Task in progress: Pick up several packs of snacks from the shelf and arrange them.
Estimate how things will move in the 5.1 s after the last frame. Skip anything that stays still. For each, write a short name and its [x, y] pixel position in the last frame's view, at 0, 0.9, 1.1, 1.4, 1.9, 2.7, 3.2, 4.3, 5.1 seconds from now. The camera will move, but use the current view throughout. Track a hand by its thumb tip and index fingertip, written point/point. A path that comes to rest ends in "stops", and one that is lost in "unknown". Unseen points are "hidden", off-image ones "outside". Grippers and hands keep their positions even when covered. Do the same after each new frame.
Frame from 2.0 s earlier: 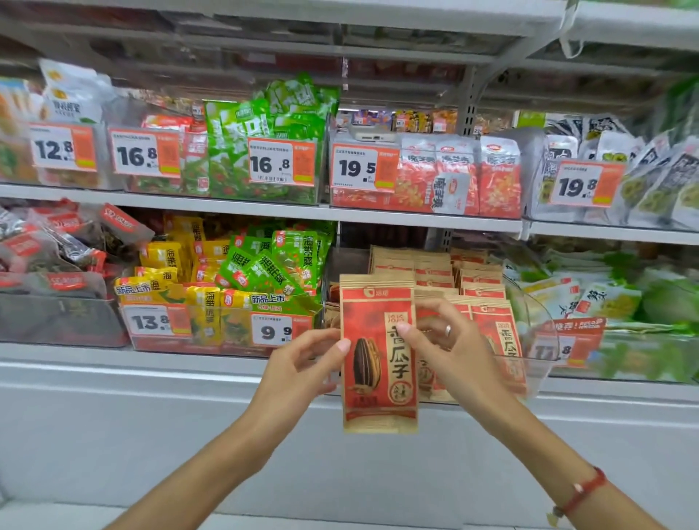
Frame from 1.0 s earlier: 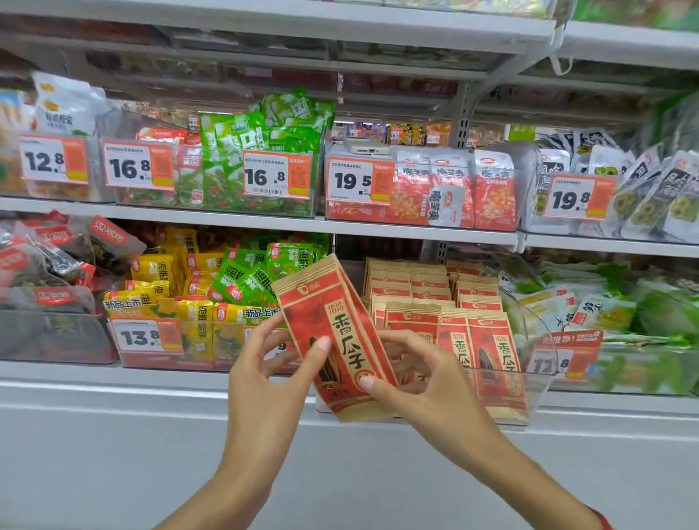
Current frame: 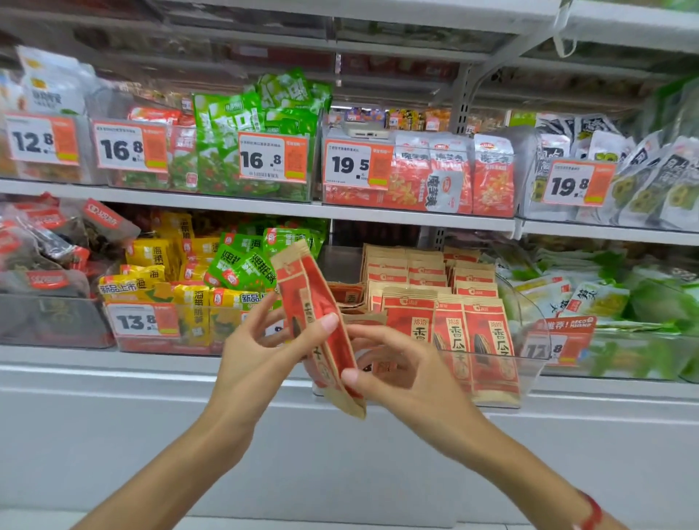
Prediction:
red and tan sunflower seed packet: [319, 328] [345, 339] [347, 327] [351, 338] [356, 385] [342, 347] [350, 312] [382, 273] [321, 253]
left hand: [332, 326]/[300, 281] [324, 331]/[329, 327] [334, 323]/[335, 325] [363, 333]/[336, 299] [368, 390]/[353, 336] [341, 333]/[338, 325] [334, 324]/[310, 301] [308, 293]/[325, 275] [291, 309]/[294, 287]
right hand: [343, 369]/[335, 325] [374, 338]/[384, 313] [343, 388]/[364, 299] [353, 390]/[358, 319] [380, 326]/[367, 313] [381, 344]/[365, 320] [378, 330]/[381, 299] [414, 279]/[410, 254] [340, 246]/[331, 243]

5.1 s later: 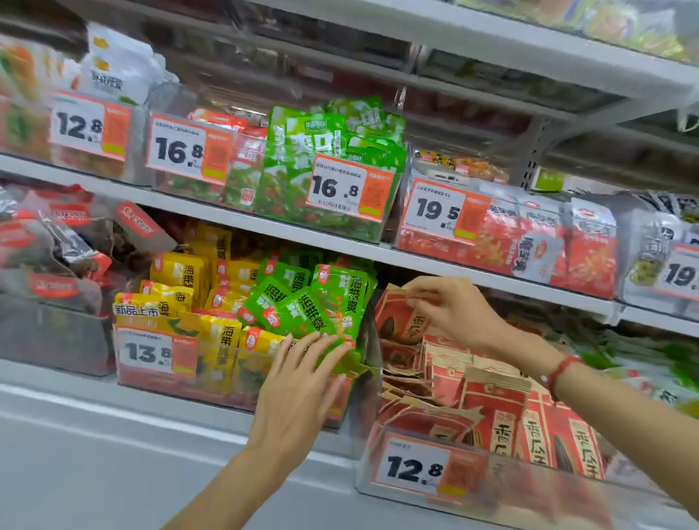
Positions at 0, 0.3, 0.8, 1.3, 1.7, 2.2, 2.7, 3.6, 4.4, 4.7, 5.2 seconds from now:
red and tan sunflower seed packet: [402, 317] [399, 334] [396, 335] [441, 319] stops
red and tan sunflower seed packet: [490, 413] [490, 413] [490, 413] [493, 440] [499, 457] [489, 445] [559, 486] [472, 484] [453, 512] outside [444, 450]
left hand: [341, 372]/[345, 344] [342, 370]/[345, 348] [339, 371]/[343, 348] [425, 453]/[460, 405] [428, 373]/[440, 325] [436, 379]/[445, 345] [540, 470]/[502, 388] [448, 473]/[443, 448] [511, 521]/[439, 410] outside/[473, 459] [480, 453]/[401, 387]
right hand: [407, 303]/[397, 297] [409, 319]/[393, 320] [398, 325]/[380, 320] [499, 400]/[494, 372] [519, 434]/[508, 407] [501, 420]/[493, 387] [574, 437]/[584, 416] [508, 478]/[497, 443] outside/[459, 503] [515, 503]/[488, 480] outside/[490, 433]

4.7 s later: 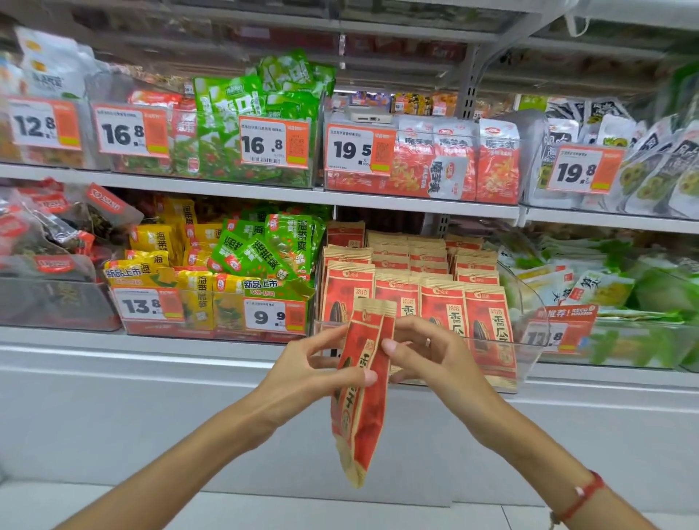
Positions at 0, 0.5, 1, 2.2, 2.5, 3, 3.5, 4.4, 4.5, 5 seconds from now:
red and tan sunflower seed packet: [364, 388] [334, 316] [356, 319] [385, 282] [393, 278] [402, 310] [403, 320] [411, 321] stops
red and tan sunflower seed packet: [398, 297] [398, 297] [398, 297] hidden hidden hidden [396, 276] [439, 231] [458, 223] [382, 360]
left hand: [380, 381]/[371, 328] [358, 314]/[311, 284] [336, 301]/[332, 304] [365, 300]/[339, 272] [378, 269]/[387, 258] [384, 297]/[397, 285] [383, 291]/[399, 286] [383, 274]/[395, 257] [374, 268]/[384, 244] [376, 310]/[393, 300]
right hand: [383, 341]/[369, 332] [350, 367]/[360, 298] [348, 363]/[384, 290] [403, 318]/[413, 279] [401, 315]/[405, 275] [416, 290]/[410, 278] [413, 277]/[396, 268] [465, 197]/[459, 188] [493, 179]/[493, 167] [403, 288]/[405, 271]

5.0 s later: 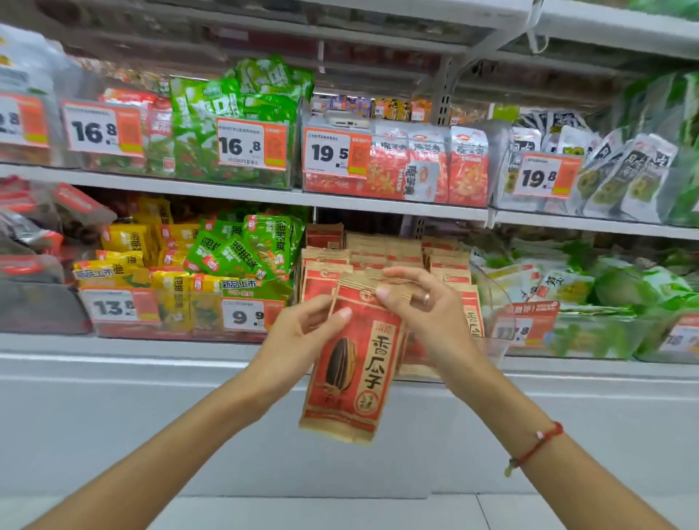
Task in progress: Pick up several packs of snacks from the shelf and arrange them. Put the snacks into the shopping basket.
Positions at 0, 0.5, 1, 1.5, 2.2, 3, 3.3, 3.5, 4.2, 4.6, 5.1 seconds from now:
red and tan sunflower seed packet: [356, 358] [343, 372] [333, 347] [370, 263] [470, 257] outside hidden hidden hidden hidden outside
left hand: [350, 310]/[366, 301] [329, 319]/[343, 316] [314, 291]/[324, 289] [356, 239]/[359, 225] [408, 252]/[384, 265] outside outside outside outside outside outside
right hand: [375, 289]/[377, 273] [375, 333]/[369, 324] [386, 307]/[387, 281] [371, 272]/[380, 238] [473, 253]/[462, 236] outside unknown

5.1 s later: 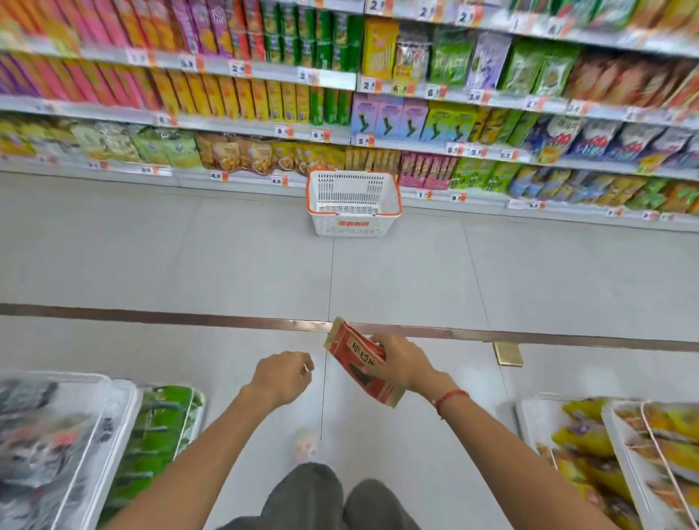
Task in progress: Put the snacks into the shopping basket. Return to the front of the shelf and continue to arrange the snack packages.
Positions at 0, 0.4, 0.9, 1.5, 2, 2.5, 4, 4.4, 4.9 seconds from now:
red and tan sunflower seed packet: [364, 362] [393, 206] [385, 131] [367, 132] [338, 195] [332, 210] [324, 126] hidden hidden
left hand: [307, 368]/[311, 366] [343, 212]/[347, 215] [352, 144]/[351, 150] [330, 140]/[332, 144] [312, 200]/[308, 190] [310, 197]/[306, 187] [310, 149]/[310, 154] [319, 173]/[314, 178] [374, 266]/[366, 274]
right hand: [361, 366]/[367, 352] [391, 211]/[394, 206] [383, 138]/[385, 137] [366, 140]/[369, 142] [338, 201]/[340, 200] [333, 214]/[333, 211] [327, 138]/[324, 145] [320, 157]/[316, 165] [354, 252]/[353, 264]

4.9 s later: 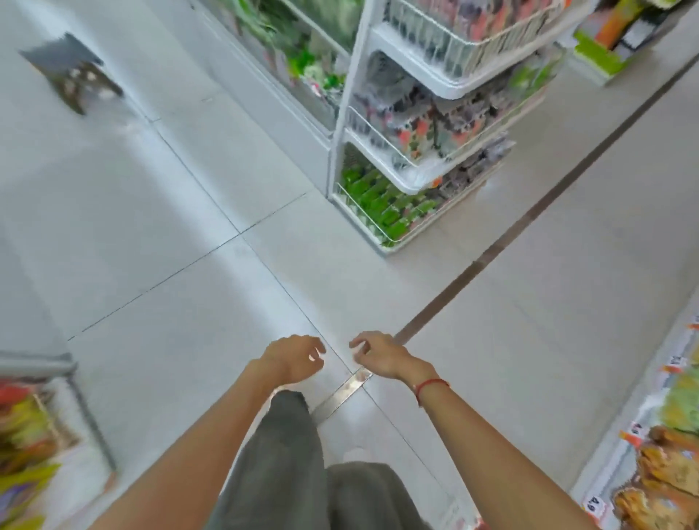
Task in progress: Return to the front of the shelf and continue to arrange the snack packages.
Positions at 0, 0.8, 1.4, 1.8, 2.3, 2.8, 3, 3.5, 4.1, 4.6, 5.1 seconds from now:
left hand: [318, 354]/[322, 347] [147, 172]/[158, 176] [58, 28]/[70, 37] outside outside outside outside outside outside outside outside
right hand: [353, 352]/[344, 346] [202, 175]/[200, 179] [114, 31]/[113, 38] outside outside outside outside outside outside outside outside

